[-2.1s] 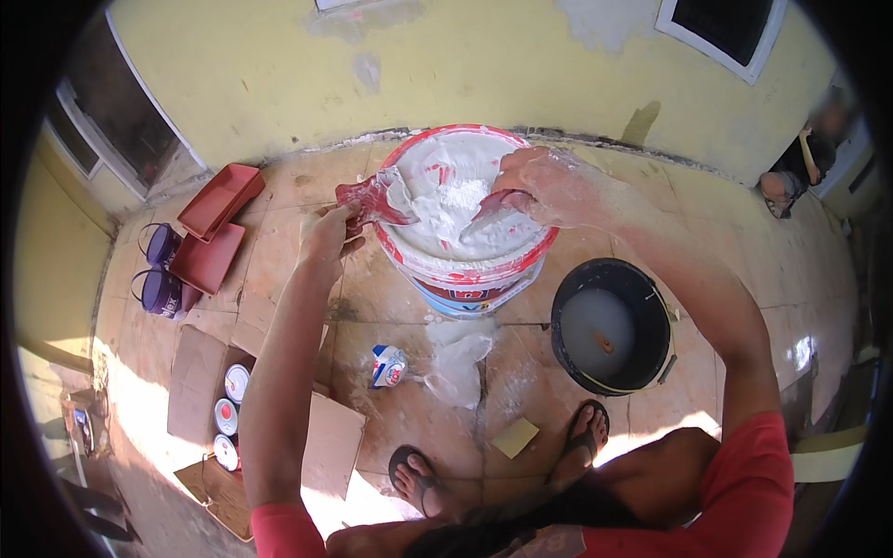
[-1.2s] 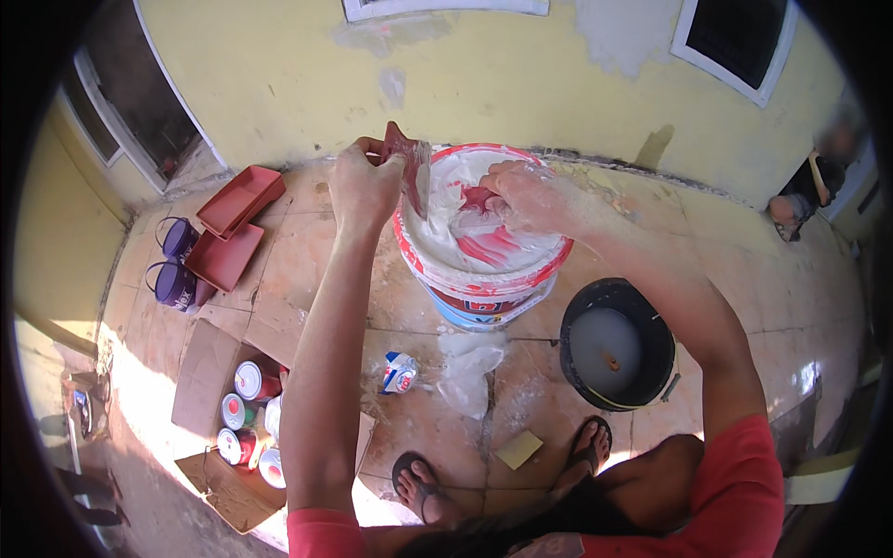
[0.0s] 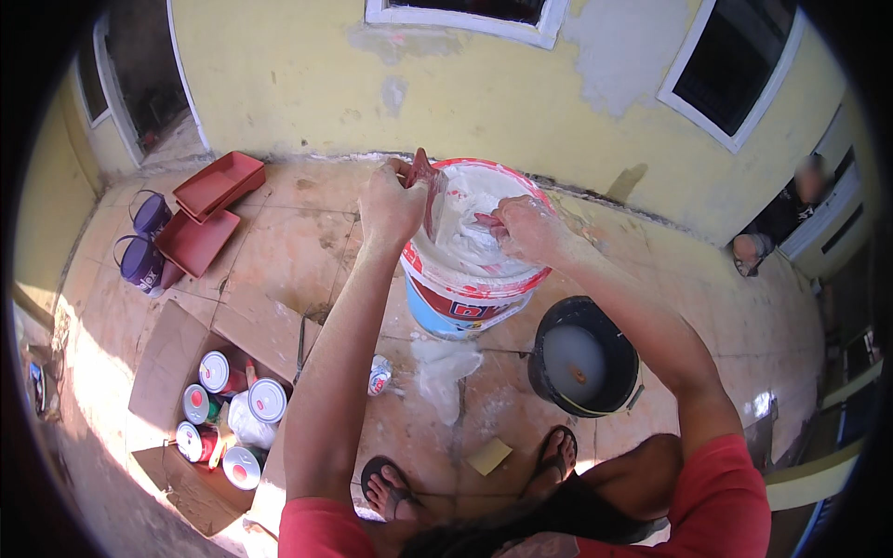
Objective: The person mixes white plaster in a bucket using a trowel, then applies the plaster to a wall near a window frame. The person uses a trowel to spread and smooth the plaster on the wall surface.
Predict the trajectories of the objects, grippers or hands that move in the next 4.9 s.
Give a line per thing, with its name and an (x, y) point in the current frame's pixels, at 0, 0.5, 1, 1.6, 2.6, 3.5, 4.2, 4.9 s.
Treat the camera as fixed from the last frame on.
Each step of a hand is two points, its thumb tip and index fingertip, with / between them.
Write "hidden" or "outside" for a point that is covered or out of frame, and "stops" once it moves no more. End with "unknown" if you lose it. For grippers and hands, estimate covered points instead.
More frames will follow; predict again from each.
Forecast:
red plastic scraper: (427, 187) (432, 186) (432, 185) (415, 188) (410, 183) (412, 176) (404, 177) (402, 181)
red plastic scraper: (486, 225) (512, 181) (523, 199) (467, 182) (538, 238) (499, 196) (497, 180) (474, 208)
left hand: (419, 181)/(411, 179) (424, 181)/(415, 177) (426, 178)/(416, 175) (406, 181)/(400, 180) (402, 177)/(396, 178) (398, 169)/(390, 172) stops
right hand: (502, 232)/(503, 223) (521, 192)/(532, 184) (522, 199)/(536, 188) (477, 196)/(484, 180) (571, 249)/(548, 237) (511, 208)/(511, 196) (507, 194)/(501, 183) (494, 216)/(493, 202)

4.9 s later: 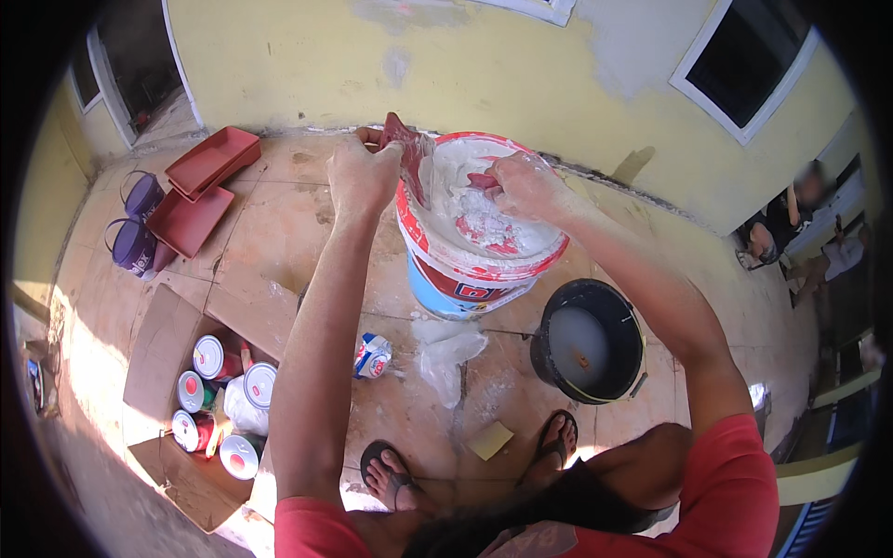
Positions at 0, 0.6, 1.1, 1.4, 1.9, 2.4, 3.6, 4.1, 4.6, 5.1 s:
red plastic scraper: (407, 153) (415, 149) (394, 149) (386, 146) (378, 154) (383, 156) (376, 163) (435, 177) (433, 173) (431, 171)
red plastic scraper: (481, 184) (583, 201) (511, 156) (477, 142) (481, 173) (543, 147) (479, 203) (533, 239) (491, 168) (508, 169)
left hand: (397, 145)/(389, 148) (401, 142)/(394, 143) (376, 139)/(369, 141) (368, 136)/(361, 141) (359, 145)/(354, 149) (367, 147)/(361, 152) (357, 154)/(352, 158) (420, 169)/(412, 170) (415, 163)/(404, 164) (415, 162)/(406, 162)
right hand: (503, 193)/(501, 179) (581, 182)/(583, 187) (504, 152)/(505, 153) (470, 144)/(473, 137) (494, 175)/(475, 168) (536, 135)/(545, 135) (507, 190)/(472, 197) (558, 257)/(537, 236) (505, 179)/(502, 160) (530, 183)/(522, 168)

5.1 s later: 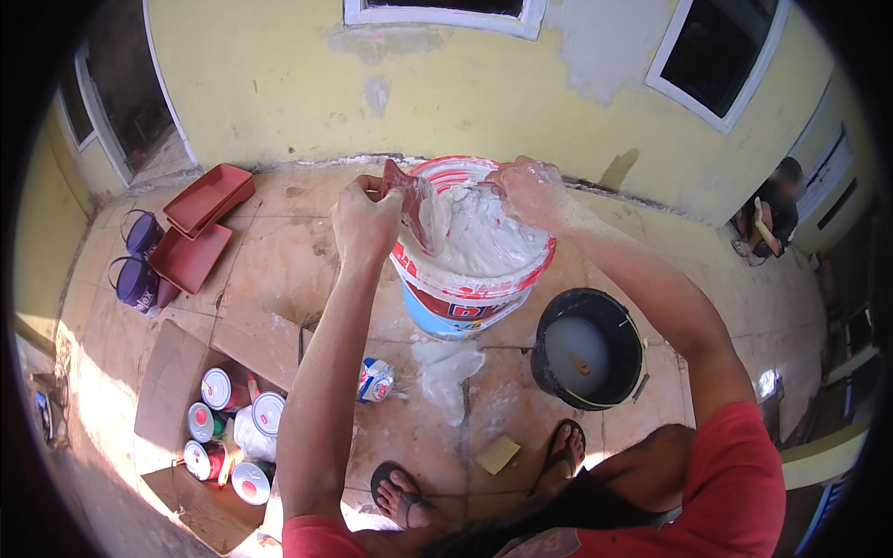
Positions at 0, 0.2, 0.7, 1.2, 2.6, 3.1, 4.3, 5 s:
red plastic scraper: (410, 199) (413, 200) (401, 198) (413, 193) (381, 196) (387, 186) stops
red plastic scraper: (486, 190) (485, 222) (475, 184) (470, 170) (537, 191) (459, 170) (479, 161) (557, 222)
left hand: (394, 192)/(386, 194) (398, 191)/(390, 191) (389, 190)/(383, 192) (402, 186)/(393, 188) (370, 194)/(363, 197) (374, 180)/(368, 184) stops
right hand: (508, 201)/(499, 187) (507, 235)/(492, 221) (497, 194)/(482, 179) (485, 179)/(475, 163) (528, 178)/(538, 184) (450, 171)/(443, 152) (493, 165)/(485, 155) (549, 219)/(547, 216)

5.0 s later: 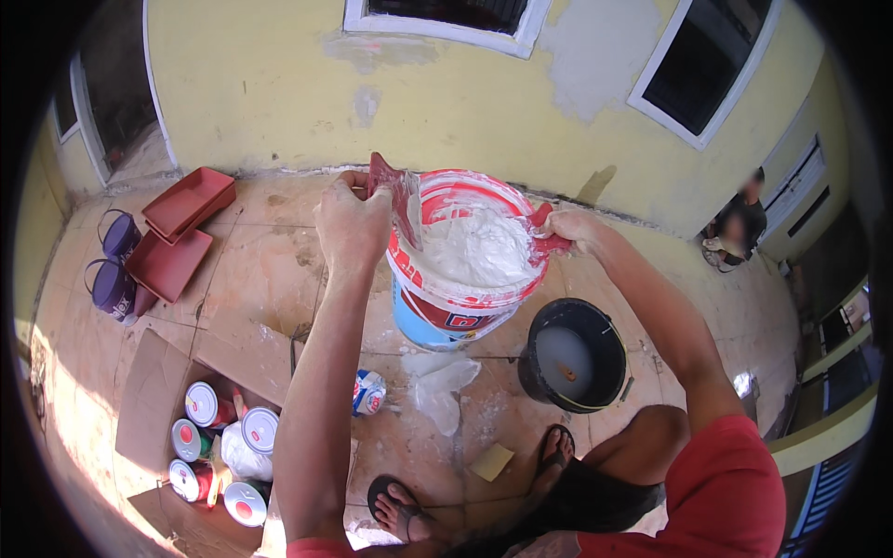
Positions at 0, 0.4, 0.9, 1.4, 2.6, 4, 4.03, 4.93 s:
red plastic scraper: (396, 194) (404, 196) (380, 200) (386, 197) (391, 199) (470, 215) (475, 214) (515, 199)
red plastic scraper: (544, 234) (502, 235) (480, 239) (484, 235) (442, 215) (521, 202) (523, 204) (530, 207)
left hand: (381, 188)/(373, 189) (389, 188)/(379, 189) (366, 192)/(357, 194) (372, 193)/(364, 194) (376, 193)/(367, 193) (462, 229)/(451, 222) (469, 231)/(457, 220) (510, 215)/(500, 203)
right hand: (537, 232)/(534, 229) (492, 215)/(491, 212) (506, 234)/(472, 229) (516, 233)/(478, 232) (473, 218)/(440, 210) (529, 198)/(520, 196) (532, 199)/(523, 197) (530, 202)/(524, 213)

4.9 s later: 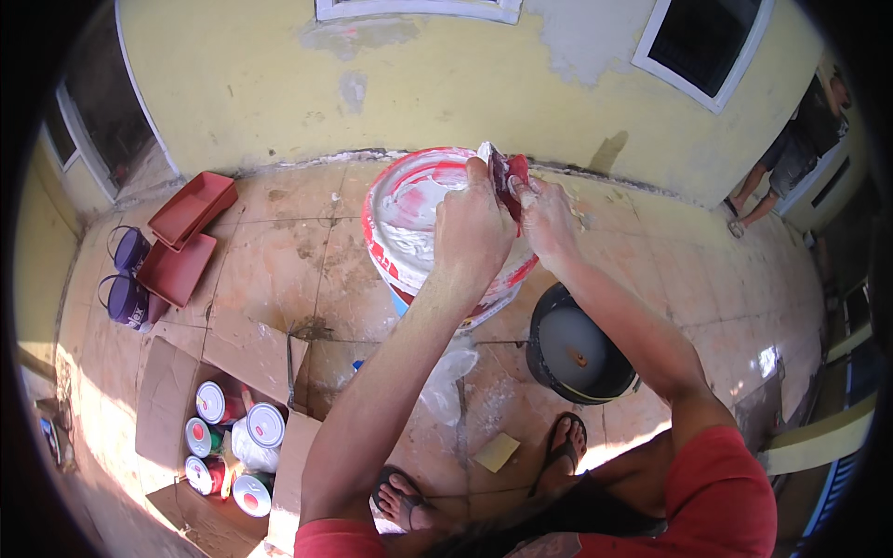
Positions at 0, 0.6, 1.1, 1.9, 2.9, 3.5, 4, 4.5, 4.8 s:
red plastic scraper: (495, 174) (452, 162) (356, 159) (337, 152) (384, 307) (362, 231) (322, 260) (334, 259) (344, 251)
red plastic scraper: (518, 181) (530, 166) (539, 231) (408, 234) (479, 297) (466, 201) (369, 196) (462, 156) (488, 177)
left hand: (491, 193)/(479, 180) (430, 179)/(415, 164) (338, 178)/(328, 169) (324, 172)/(315, 169) (381, 321)/(371, 322) (348, 245)/(341, 237) (309, 273)/(301, 268) (316, 272)/(310, 268) (329, 261)/(321, 258)
right hand: (516, 176)/(513, 189) (545, 165)/(542, 172) (563, 223)/(539, 219) (433, 240)/(430, 222) (499, 339)/(475, 317) (480, 215)/(469, 202) (383, 217)/(393, 201) (469, 164)/(475, 158) (498, 194)/(497, 184)

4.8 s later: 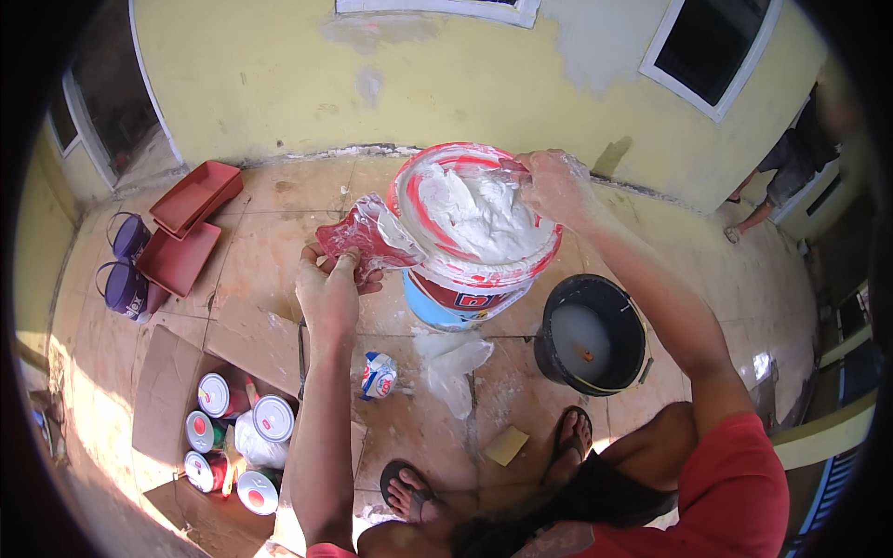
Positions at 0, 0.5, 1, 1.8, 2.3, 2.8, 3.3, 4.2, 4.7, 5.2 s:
red plastic scraper: (508, 173) (464, 181) (477, 154) (481, 153) (424, 152) (413, 150) (471, 201) (541, 205) (489, 248) (476, 155)
right hand: (517, 189)/(515, 180) (482, 187)/(485, 174) (487, 167)/(495, 158) (481, 156)/(487, 146) (441, 150)/(439, 138) (423, 154)/(428, 143) (505, 201)/(471, 195) (571, 195)/(542, 194) (519, 244)/(495, 232) (494, 169)/(486, 160)

